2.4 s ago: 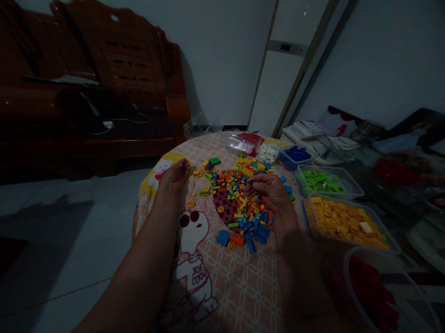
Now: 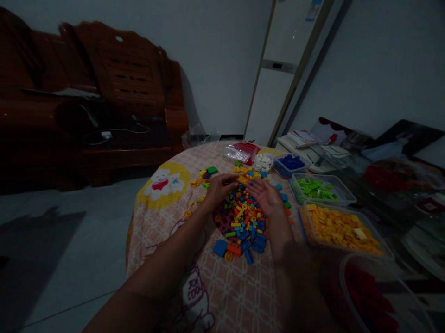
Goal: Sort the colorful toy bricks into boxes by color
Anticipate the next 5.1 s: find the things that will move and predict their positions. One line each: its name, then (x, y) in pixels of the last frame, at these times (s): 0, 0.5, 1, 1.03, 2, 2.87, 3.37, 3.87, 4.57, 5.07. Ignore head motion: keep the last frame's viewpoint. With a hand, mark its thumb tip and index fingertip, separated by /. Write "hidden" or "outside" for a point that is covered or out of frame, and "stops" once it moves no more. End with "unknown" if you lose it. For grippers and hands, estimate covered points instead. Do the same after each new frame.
left hand: (239, 185)/(239, 179) (241, 188)/(240, 186) (232, 185)/(229, 182) (232, 185)/(229, 182) (234, 183)/(231, 182) (236, 185)/(231, 186) (237, 186)/(232, 186) (221, 177)/(220, 178) (192, 172)/(191, 171) (185, 172)/(184, 171)
right hand: (261, 177)/(256, 180) (254, 175)/(251, 179) (287, 161)/(283, 162) (287, 161)/(282, 163) (237, 181)/(236, 176) (238, 185)/(236, 179) (238, 186)/(237, 180) unknown

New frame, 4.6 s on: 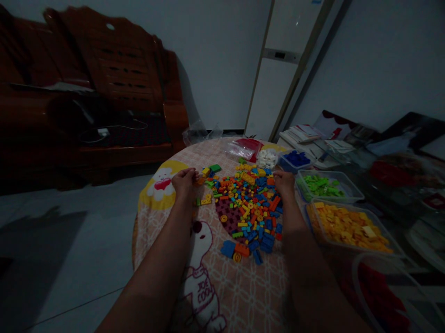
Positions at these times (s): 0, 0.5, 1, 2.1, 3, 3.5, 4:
left hand: (195, 171)/(194, 169) (188, 170)/(186, 169) (189, 170)/(187, 170) (190, 171)/(188, 171) (189, 171)/(188, 170) (190, 170)/(188, 170) (206, 174)/(201, 167)
right hand: (275, 178)/(269, 176) (280, 182)/(275, 181) (278, 186)/(272, 186) (272, 188)/(273, 186) (288, 180)/(288, 174) (256, 185)/(250, 184) (268, 183)/(263, 181)

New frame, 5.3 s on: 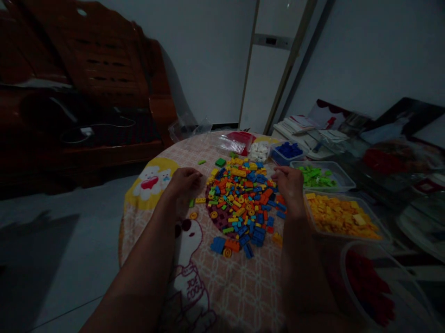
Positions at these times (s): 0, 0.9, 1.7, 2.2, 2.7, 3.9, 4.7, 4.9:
left hand: (204, 174)/(201, 178) (190, 174)/(190, 174) stops
right hand: (277, 172)/(270, 170) (275, 183)/(267, 184) (266, 190)/(265, 189) (265, 184)/(267, 193) (264, 182)/(267, 193) (247, 195)/(247, 201) (229, 231)/(226, 232) (227, 224)/(225, 224)

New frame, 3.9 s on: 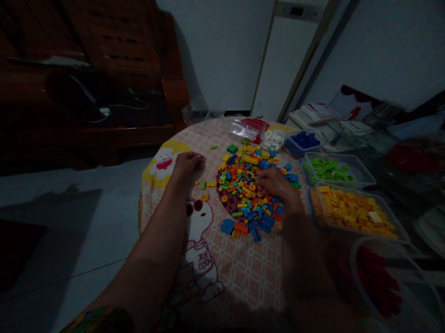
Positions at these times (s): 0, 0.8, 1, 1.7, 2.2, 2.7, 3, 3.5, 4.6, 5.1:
right hand: (258, 183)/(257, 188) (237, 214)/(235, 215) (235, 208)/(234, 208) (240, 190)/(241, 192) (257, 178)/(255, 181) (251, 194)/(250, 199) (236, 205)/(234, 203) (264, 166)/(265, 167) (241, 187)/(235, 188) (254, 176)/(249, 175)

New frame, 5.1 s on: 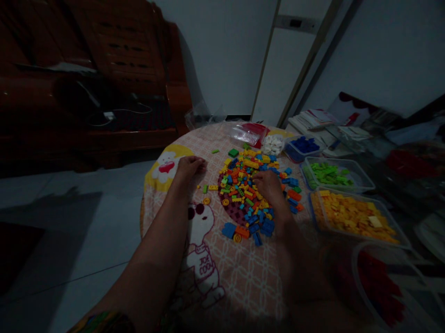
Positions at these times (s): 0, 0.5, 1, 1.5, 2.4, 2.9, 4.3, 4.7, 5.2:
right hand: (255, 180)/(250, 179) (252, 184)/(245, 183) (242, 192)/(240, 193) (244, 188)/(244, 188) (259, 168)/(257, 167) (235, 194)/(232, 197) (306, 165)/(310, 160) (245, 174)/(242, 177) (225, 198)/(225, 192)

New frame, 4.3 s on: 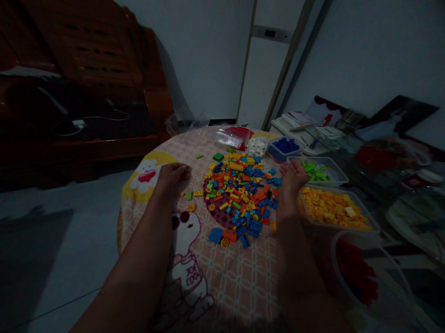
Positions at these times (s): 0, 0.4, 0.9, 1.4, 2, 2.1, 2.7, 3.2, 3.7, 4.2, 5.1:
right hand: (287, 165)/(290, 160) (230, 177)/(227, 180) (211, 203)/(211, 197) (217, 190)/(218, 196) (292, 166)/(296, 166) (297, 168)/(305, 166) (254, 165)/(252, 163) (212, 202)/(209, 202) (213, 195)/(213, 194) (265, 162)/(267, 166) (226, 183)/(222, 176)

